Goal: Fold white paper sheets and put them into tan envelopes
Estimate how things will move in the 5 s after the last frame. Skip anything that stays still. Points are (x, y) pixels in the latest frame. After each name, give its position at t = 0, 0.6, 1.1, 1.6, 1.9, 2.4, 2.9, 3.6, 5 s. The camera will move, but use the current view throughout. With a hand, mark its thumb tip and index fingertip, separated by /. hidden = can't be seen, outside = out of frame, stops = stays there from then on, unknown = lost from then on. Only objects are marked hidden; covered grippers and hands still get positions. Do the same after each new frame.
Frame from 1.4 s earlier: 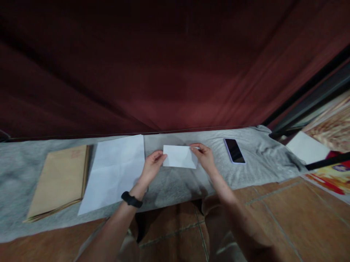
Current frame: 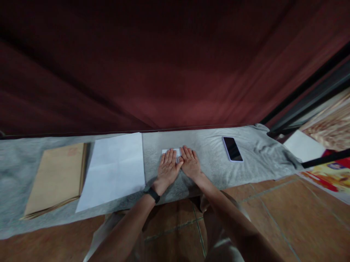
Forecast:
folded white paper: (176, 157) (176, 158) (173, 159) (178, 164) (177, 145) (174, 156) stops
left hand: (180, 163)/(175, 153) (169, 162)/(165, 152) (168, 162)/(164, 152) (167, 160)/(163, 149) (165, 153)/(159, 147) (167, 158)/(165, 157) (162, 156)/(160, 144) (179, 161)/(176, 151) (174, 168)/(175, 156)
right hand: (181, 158)/(181, 149) (187, 157)/(189, 148) (180, 155)/(178, 148) (184, 156)/(182, 157) (183, 151)/(185, 152) (185, 151)/(186, 150) (186, 158)/(185, 160) (175, 166)/(171, 155) (175, 165)/(174, 154)

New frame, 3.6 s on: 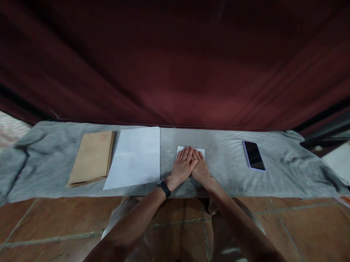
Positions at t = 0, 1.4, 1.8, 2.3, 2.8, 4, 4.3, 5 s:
folded white paper: (190, 155) (191, 155) (191, 157) (190, 157) (191, 156) (191, 156) (189, 148) (192, 156)
left hand: (194, 160)/(192, 148) (189, 165)/(191, 154) (189, 166)/(188, 154) (183, 163)/(181, 151) (185, 162)/(186, 152) (178, 156)/(176, 146) (176, 152)/(178, 143) (185, 156)/(181, 156)
right hand: (189, 163)/(187, 152) (190, 163)/(190, 152) (191, 165)/(193, 153) (197, 164)/(201, 153) (187, 172)/(189, 160) (197, 168)/(191, 160) (204, 157)/(198, 154) (204, 153)/(200, 149)

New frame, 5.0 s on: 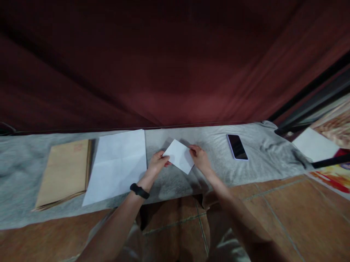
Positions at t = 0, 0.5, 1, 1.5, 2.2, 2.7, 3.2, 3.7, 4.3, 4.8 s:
left hand: (172, 157)/(168, 157) (173, 166)/(171, 165) (182, 160)/(179, 150) (178, 161)/(173, 151) (178, 166)/(180, 153) (175, 164)/(173, 153) (172, 162)/(171, 150) (176, 162)/(176, 151) (168, 160)/(167, 150) (169, 160)/(165, 149)
right hand: (190, 151)/(187, 147) (174, 161)/(173, 152) (177, 166)/(174, 154) (185, 160)/(186, 150) (179, 164)/(180, 153) (182, 164)/(186, 153) (187, 160)/(189, 150) (182, 160)/(184, 150) (187, 161)/(191, 150) (177, 173)/(180, 158)

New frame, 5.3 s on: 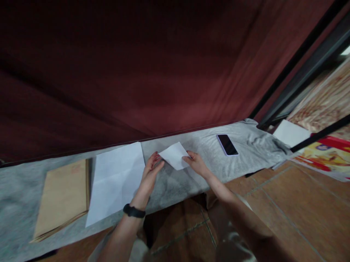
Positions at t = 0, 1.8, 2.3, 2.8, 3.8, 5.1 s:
folded white paper: (175, 156) (174, 167) (175, 168) (176, 166) (176, 157) (176, 157)
tan envelope: (63, 196) (63, 196) (56, 195) (92, 160) (157, 152) (172, 165)
left hand: (163, 162)/(158, 153) (88, 174)/(55, 179) (51, 196)/(33, 204) (103, 164)/(98, 163) (157, 158)/(155, 158) (170, 178)/(171, 155)
right hand: (183, 157)/(182, 160) (185, 161)/(182, 160) (184, 161)/(183, 159) (187, 159)/(188, 155) (171, 155)/(170, 156) (185, 161)/(183, 155)

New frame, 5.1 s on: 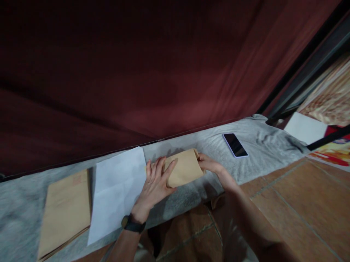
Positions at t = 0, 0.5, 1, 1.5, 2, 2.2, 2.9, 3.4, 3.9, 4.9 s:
folded white paper: (181, 176) (181, 176) (181, 176) (181, 176) (182, 169) (181, 169) (190, 152) (189, 154) (189, 156) (200, 156)
tan envelope: (176, 171) (171, 168) (176, 171) (167, 170) (152, 167) (152, 167) (151, 168) (152, 168) (157, 167) (166, 167)
left hand: (175, 186)/(175, 161) (170, 180)/(170, 158) (173, 183)/(177, 162) (166, 181)/(167, 160) (152, 180)/(145, 158) (151, 180)/(144, 158) (152, 180)/(148, 158) (152, 180)/(151, 158) (155, 179)/(152, 158) (164, 177)/(163, 157)
right hand: (190, 167)/(188, 161) (193, 154)/(191, 149) (196, 169)/(192, 166) (194, 158)/(192, 157) (189, 168)/(192, 161) (189, 167)/(191, 163) (199, 150)/(200, 154) (198, 155)/(196, 157) (195, 156)/(195, 160) (185, 160)/(186, 164)

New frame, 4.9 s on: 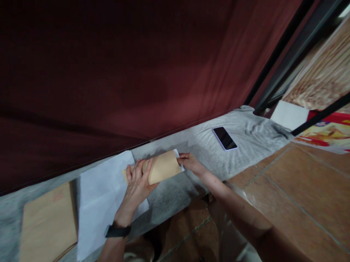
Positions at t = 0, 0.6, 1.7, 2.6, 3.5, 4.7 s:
folded white paper: (178, 158) (177, 156) hidden (182, 152) hidden hidden
tan envelope: (155, 170) (155, 169) (154, 171) (158, 158) (159, 158) (169, 158)
left hand: (155, 180)/(151, 160) (157, 179)/(151, 159) (159, 182)/(155, 161) (160, 172)/(147, 157) (168, 171)/(164, 170) (171, 176)/(165, 168)
right hand: (174, 160)/(176, 164) (173, 161)/(174, 164) (176, 166)/(173, 166) (176, 158)/(177, 158) (177, 165)/(176, 166) (186, 166)/(185, 164)

